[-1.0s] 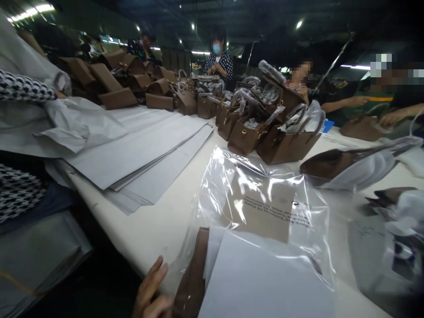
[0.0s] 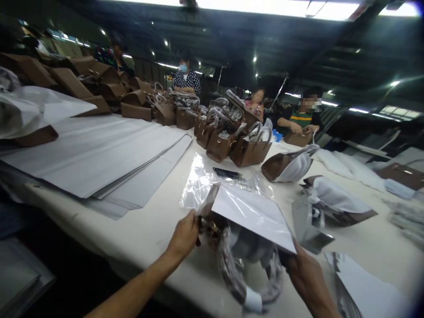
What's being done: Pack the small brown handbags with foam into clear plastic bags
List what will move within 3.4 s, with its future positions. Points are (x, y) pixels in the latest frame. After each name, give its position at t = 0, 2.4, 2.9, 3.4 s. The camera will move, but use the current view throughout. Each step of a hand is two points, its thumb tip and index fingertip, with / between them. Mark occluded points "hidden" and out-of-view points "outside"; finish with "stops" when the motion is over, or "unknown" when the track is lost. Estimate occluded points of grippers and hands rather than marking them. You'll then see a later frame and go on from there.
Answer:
small brown handbag with white foam: (246, 238) hidden (338, 315) (299, 309)
clear plastic bag: (242, 205) hidden (340, 297) (306, 303)
left hand: (201, 216)/(202, 221) (399, 266)/(327, 240) outside/(385, 241) (388, 231)/(342, 221)

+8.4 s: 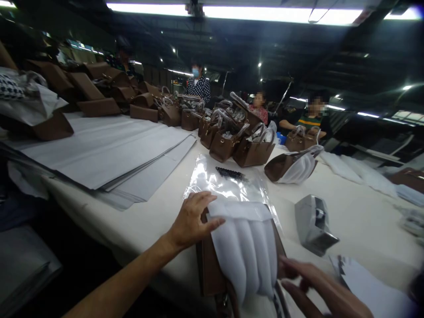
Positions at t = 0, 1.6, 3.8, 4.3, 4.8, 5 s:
small brown handbag with white foam: (240, 252) (233, 256) (230, 235) stops
left hand: (223, 219)/(219, 199) (210, 219)/(205, 199) (227, 196)/(229, 196) (232, 197)/(230, 197) (239, 178)/(236, 181) (242, 179)/(238, 181)
right hand: (277, 275)/(270, 248) (270, 286)/(259, 263) unknown

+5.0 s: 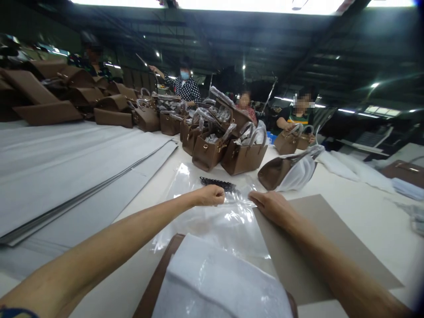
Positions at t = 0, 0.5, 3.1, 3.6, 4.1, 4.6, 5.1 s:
clear plastic bag: (215, 216) (215, 214) (215, 210) (213, 209) (218, 212) (216, 209) (221, 210)
brown cardboard sheet: (321, 247) (321, 247) hidden hidden (369, 247) (317, 265) (282, 255)
left hand: (230, 201)/(224, 204) (224, 217)/(213, 211) (254, 210)/(249, 208) (252, 204)/(248, 203) (255, 229)/(251, 226) (253, 218)/(249, 218) (261, 203)/(260, 206)
right hand: (252, 198)/(251, 197) (249, 209)/(246, 203) unknown

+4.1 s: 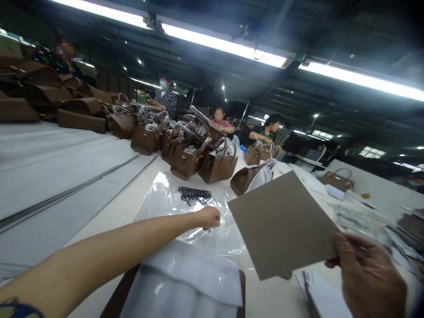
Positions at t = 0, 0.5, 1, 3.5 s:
brown cardboard sheet: (284, 225) (261, 247) (239, 244) (210, 198)
left hand: (222, 228)/(219, 227) (222, 219)/(219, 220) (227, 205)/(226, 208) (214, 228)/(211, 231)
right hand: (331, 237)/(339, 235) (294, 252)/(299, 253) (263, 237)/(263, 239) unknown

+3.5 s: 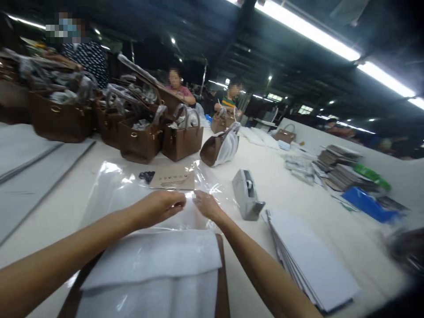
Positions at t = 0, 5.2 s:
clear plastic bag: (156, 199) (143, 220)
left hand: (183, 209)/(181, 213) outside

